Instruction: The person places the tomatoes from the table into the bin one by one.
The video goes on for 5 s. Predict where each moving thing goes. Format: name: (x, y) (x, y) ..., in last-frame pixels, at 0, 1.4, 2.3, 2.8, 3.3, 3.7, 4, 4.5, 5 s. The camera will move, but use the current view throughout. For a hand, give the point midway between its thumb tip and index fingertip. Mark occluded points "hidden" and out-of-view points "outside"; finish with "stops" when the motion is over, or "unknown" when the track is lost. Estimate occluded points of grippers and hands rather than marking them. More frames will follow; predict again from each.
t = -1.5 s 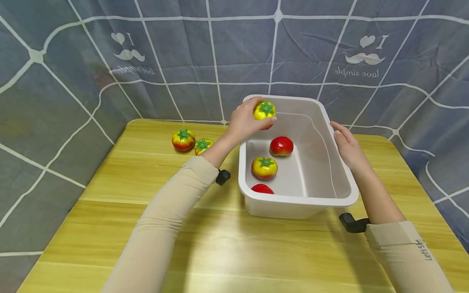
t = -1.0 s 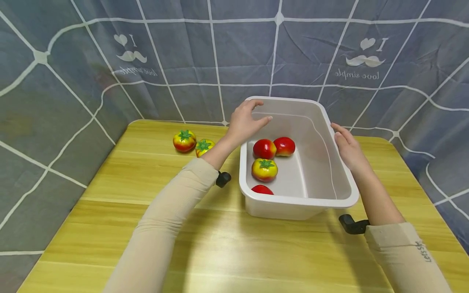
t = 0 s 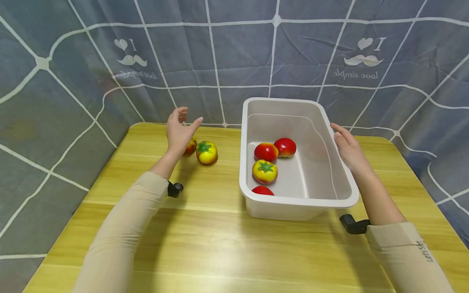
red and yellow tomato: (189, 146) (186, 143) (186, 135) (193, 130) (201, 123) (208, 117) (211, 116) (220, 113) (236, 109)
left hand: (192, 113) (183, 138) (184, 129) (192, 124) (201, 117) (208, 111) (210, 110) (220, 108) (236, 102)

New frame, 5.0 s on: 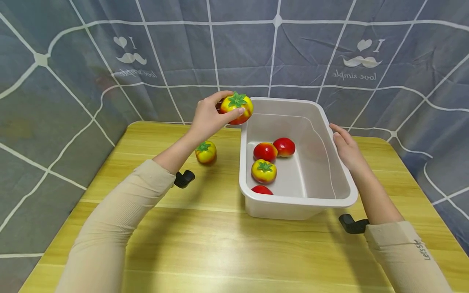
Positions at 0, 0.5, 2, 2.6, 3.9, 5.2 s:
red and yellow tomato: (237, 108) (262, 99) (312, 110) (307, 128) (288, 166) (288, 166)
left hand: (236, 101) (262, 92) (312, 103) (309, 122) (260, 89) (203, 145)

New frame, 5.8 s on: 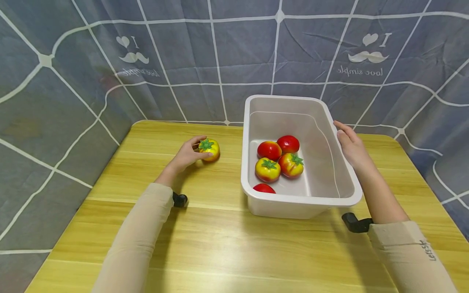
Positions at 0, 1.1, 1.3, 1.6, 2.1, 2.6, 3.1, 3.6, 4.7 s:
red and yellow tomato: (209, 150) (217, 144) (219, 139) (219, 134) (227, 128) (240, 128) (263, 136) (275, 142) (296, 188)
left hand: (206, 146) (216, 139) (217, 134) (217, 129) (225, 122) (240, 122) (262, 129) (276, 137) (302, 155)

